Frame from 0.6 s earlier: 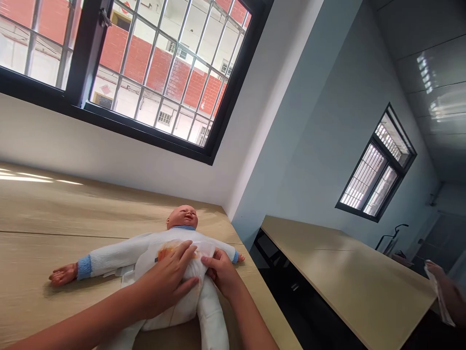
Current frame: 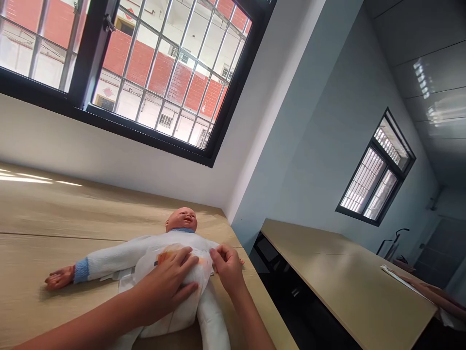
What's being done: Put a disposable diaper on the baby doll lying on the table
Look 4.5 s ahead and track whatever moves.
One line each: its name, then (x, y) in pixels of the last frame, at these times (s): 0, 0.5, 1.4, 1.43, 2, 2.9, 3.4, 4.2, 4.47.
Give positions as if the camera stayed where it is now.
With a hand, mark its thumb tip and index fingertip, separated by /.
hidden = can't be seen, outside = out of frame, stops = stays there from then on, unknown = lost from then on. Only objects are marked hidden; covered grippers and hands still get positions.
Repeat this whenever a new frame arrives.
left hand: (193, 282)/(199, 268) (194, 282)/(198, 268) (195, 278)/(193, 269) (195, 278)/(194, 268) (197, 287)/(208, 270) (198, 288)/(205, 273) (198, 290)/(204, 275) stops
right hand: (209, 250)/(215, 261) (207, 259)/(211, 264) (207, 255)/(209, 263) (208, 254)/(210, 263) (207, 260)/(211, 264) (204, 274)/(205, 274) (204, 274)/(206, 276) unknown

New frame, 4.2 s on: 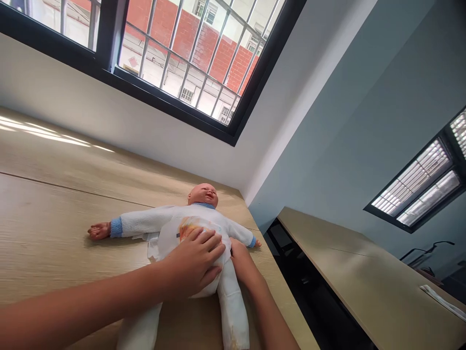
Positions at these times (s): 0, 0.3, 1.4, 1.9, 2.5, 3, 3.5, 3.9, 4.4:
white printed disposable diaper: (197, 257) (196, 256) (193, 259) (189, 255) (192, 261) (189, 263) (193, 263) (193, 265) (191, 266)
left hand: (220, 267)/(226, 251) (220, 267)/(224, 254) (223, 239)/(230, 239) unknown

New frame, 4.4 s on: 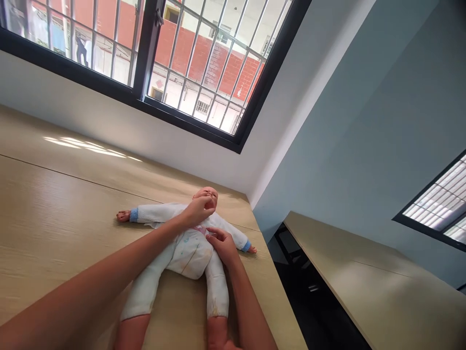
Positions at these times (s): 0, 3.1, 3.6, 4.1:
white printed disposable diaper: (192, 251) hidden (192, 244) (192, 240)

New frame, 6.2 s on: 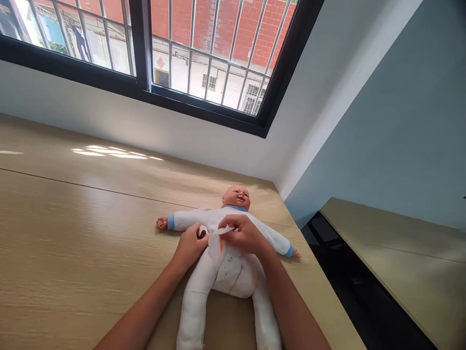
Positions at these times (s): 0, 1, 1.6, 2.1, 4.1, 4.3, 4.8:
left hand: (211, 235)/(204, 237) (216, 236)/(218, 240) (216, 246)/(223, 246) (212, 225)/(208, 238) (205, 237)/(203, 239) (205, 236)/(203, 238) (205, 234)/(202, 233)
right hand: (220, 233)/(220, 235) (230, 235)/(228, 236) (212, 232)/(213, 233) (233, 216)/(236, 224) (209, 235)/(203, 237) (206, 242)/(206, 244) (203, 245)/(207, 249)

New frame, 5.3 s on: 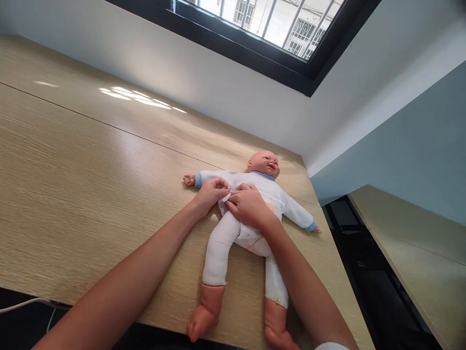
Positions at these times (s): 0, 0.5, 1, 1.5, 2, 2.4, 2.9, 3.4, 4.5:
left hand: (232, 192)/(227, 188) (238, 190)/(234, 184) (242, 193)/(237, 186) (240, 190)/(239, 189) (240, 191)/(239, 190) (240, 190)/(238, 191) stops
right hand: (228, 202)/(230, 210) (231, 198)/(229, 201) (233, 197)/(236, 199) stops

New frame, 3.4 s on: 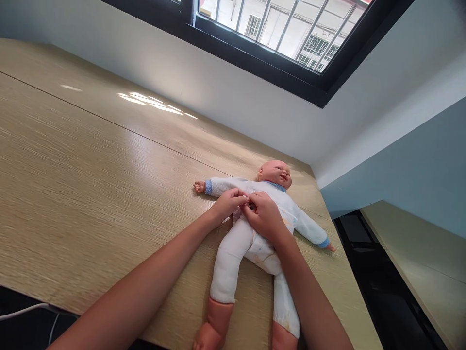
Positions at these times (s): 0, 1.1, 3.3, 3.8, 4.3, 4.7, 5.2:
right hand: (246, 205)/(250, 212) (245, 205)/(250, 211) (250, 209)/(250, 210) (249, 211)/(253, 202) (264, 217)/(273, 190) (307, 224)/(300, 225) (302, 221)/(297, 225)

